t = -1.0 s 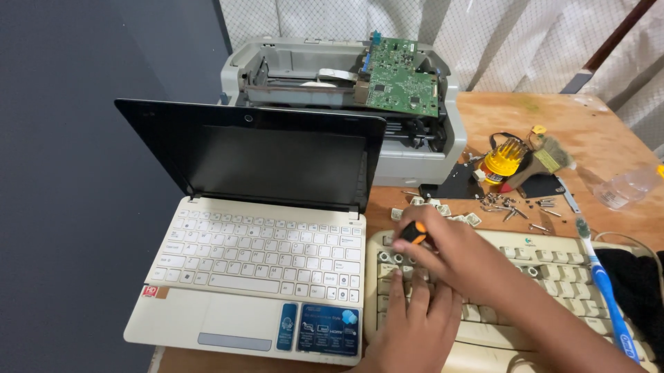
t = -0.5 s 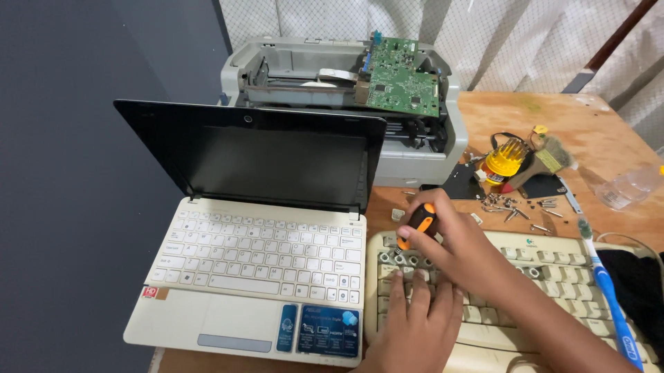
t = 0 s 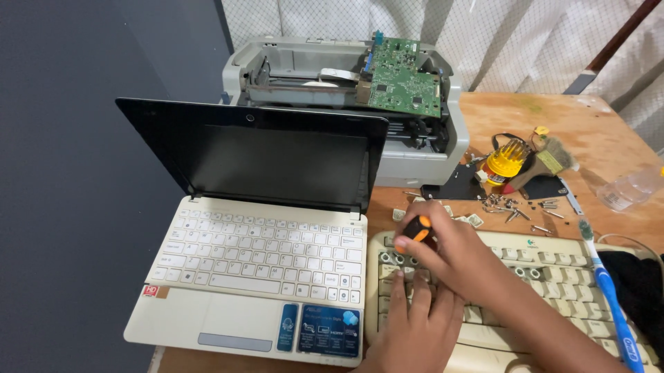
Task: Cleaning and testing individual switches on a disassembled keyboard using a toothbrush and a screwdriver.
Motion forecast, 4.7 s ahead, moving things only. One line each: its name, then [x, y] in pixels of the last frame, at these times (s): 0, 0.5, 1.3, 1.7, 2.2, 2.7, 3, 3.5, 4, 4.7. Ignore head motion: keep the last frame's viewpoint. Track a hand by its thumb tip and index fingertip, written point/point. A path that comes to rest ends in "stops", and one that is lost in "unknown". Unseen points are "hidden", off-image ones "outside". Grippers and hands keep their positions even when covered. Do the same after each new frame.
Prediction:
orange and black screwdriver: [414, 232] [412, 234] [413, 232] [412, 235] [410, 238] [407, 240] [404, 242] [404, 241] [402, 245] [413, 238]
right hand: [401, 244]/[409, 225] [398, 247]/[403, 225] [397, 245]/[399, 222] [397, 249]/[399, 229] [393, 251]/[390, 224] [391, 253]/[383, 222] [389, 255]/[382, 223] [390, 254]/[392, 227] [388, 261]/[392, 234] [399, 243]/[401, 234]

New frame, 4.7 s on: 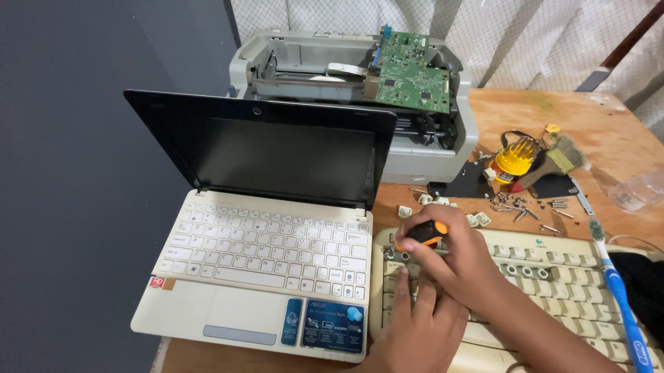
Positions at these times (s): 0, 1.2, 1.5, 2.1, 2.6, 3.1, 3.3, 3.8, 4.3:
orange and black screwdriver: [420, 235] [467, 194] [535, 197] [531, 218] [516, 211] [427, 223] [422, 224] [419, 228] [420, 229]
left hand: [458, 309]/[464, 282] [460, 311]/[465, 288] [466, 253]/[454, 231] [465, 253]/[469, 268] [450, 225]/[454, 235] [439, 302]/[435, 301] [439, 304]/[438, 301] [443, 302]/[440, 299] [444, 302]/[439, 298]
right hand: [406, 240]/[407, 231] [439, 225]/[477, 172] [499, 234]/[548, 167] [533, 230]/[539, 195] [499, 227]/[530, 191] [419, 243]/[428, 209] [413, 241]/[421, 210] [408, 245]/[414, 219] [409, 245]/[415, 219]

